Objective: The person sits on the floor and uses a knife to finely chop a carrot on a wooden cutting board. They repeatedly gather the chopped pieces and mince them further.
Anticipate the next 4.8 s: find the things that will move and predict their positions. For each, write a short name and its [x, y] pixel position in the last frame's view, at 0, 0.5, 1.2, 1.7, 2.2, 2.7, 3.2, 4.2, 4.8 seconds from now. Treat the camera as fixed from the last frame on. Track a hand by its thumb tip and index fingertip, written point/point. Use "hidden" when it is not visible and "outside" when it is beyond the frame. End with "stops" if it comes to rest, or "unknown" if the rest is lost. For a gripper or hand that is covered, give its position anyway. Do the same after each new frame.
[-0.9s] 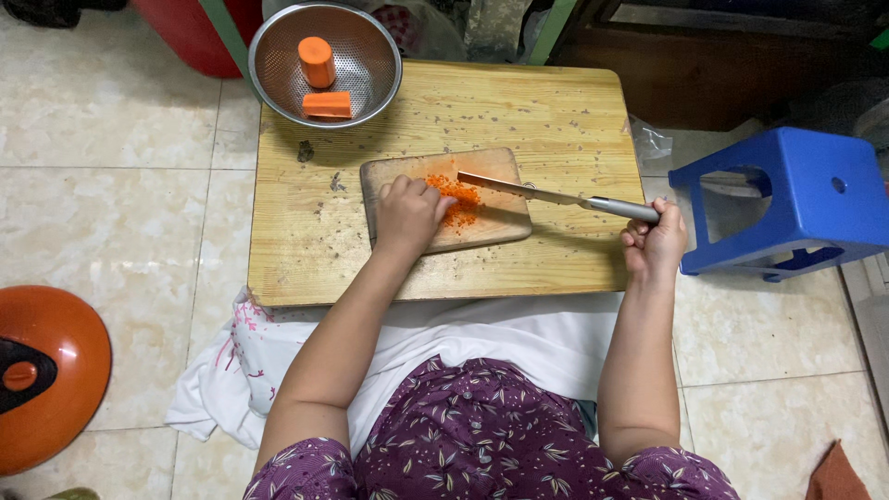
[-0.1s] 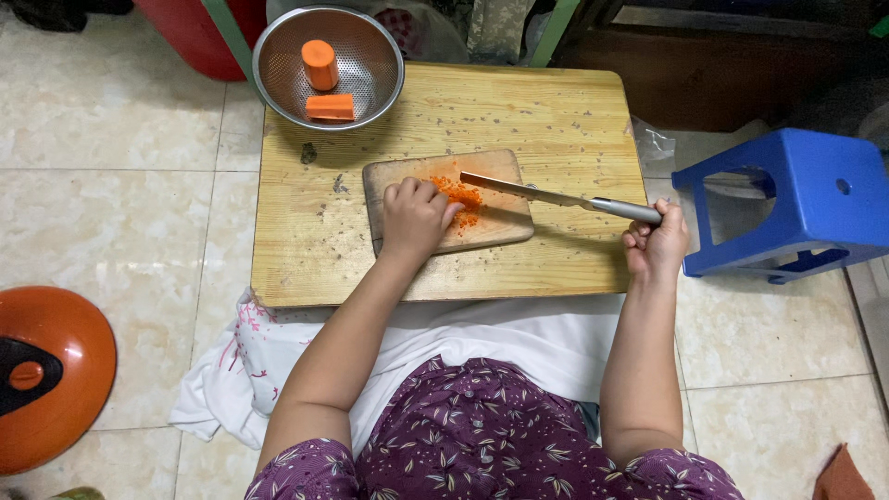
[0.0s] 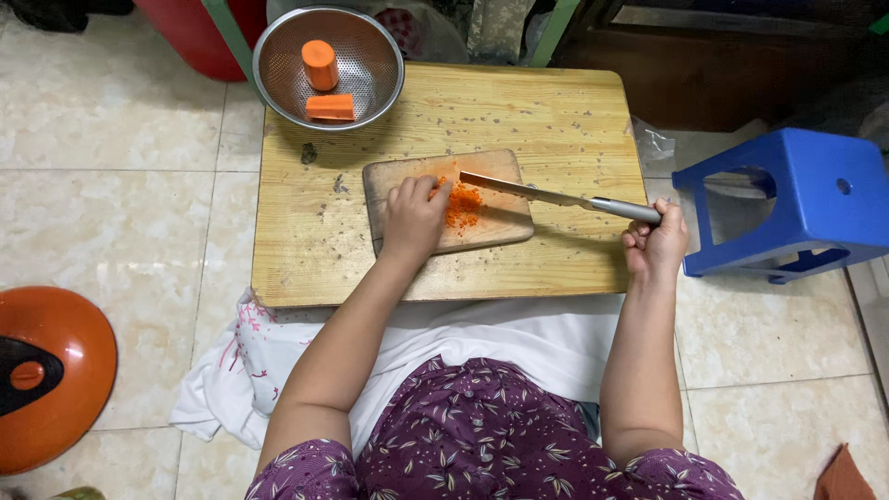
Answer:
knife with silver handle: [560, 197] [559, 196] [554, 197] [552, 197] [531, 193] [478, 169] [479, 163] [492, 184] [480, 157]
left hand: [448, 199]/[447, 191] [461, 207]/[441, 212] [463, 208]/[443, 208] [453, 204]/[447, 204] [431, 196]/[427, 170] [385, 182]/[380, 183] [389, 180]/[385, 181] [405, 198]/[402, 202] [390, 159]/[388, 163]
right hand: [662, 199]/[653, 210] [658, 198]/[649, 208] [654, 201]/[644, 211] [649, 200]/[640, 210] [630, 184]/[626, 195] [577, 132]/[575, 143] [578, 124]/[577, 131] [585, 151]/[584, 157] [574, 136]/[575, 142]

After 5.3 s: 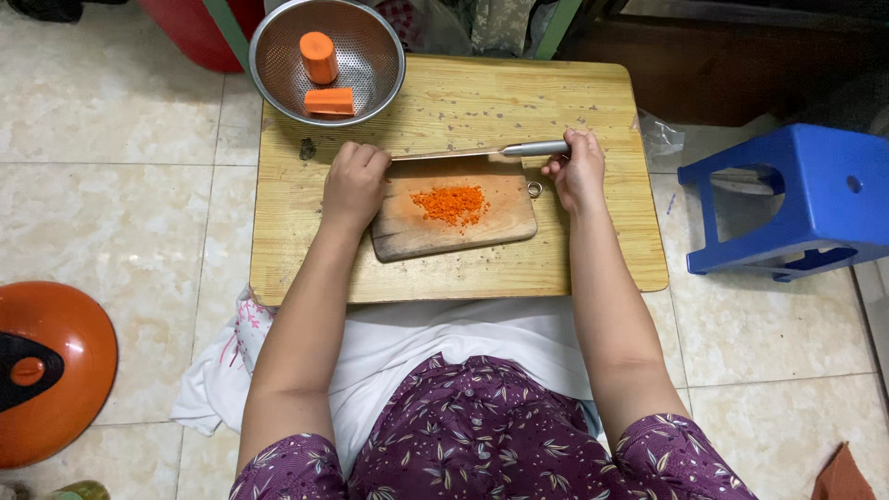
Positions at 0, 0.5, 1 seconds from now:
knife with silver handle: [478, 153] [491, 178] [474, 166]
left hand: [382, 159]/[385, 164] [397, 194]/[394, 197] [382, 180]/[380, 184]
right hand: [569, 131]/[570, 137] [586, 149]/[586, 153] [566, 139]/[566, 141]

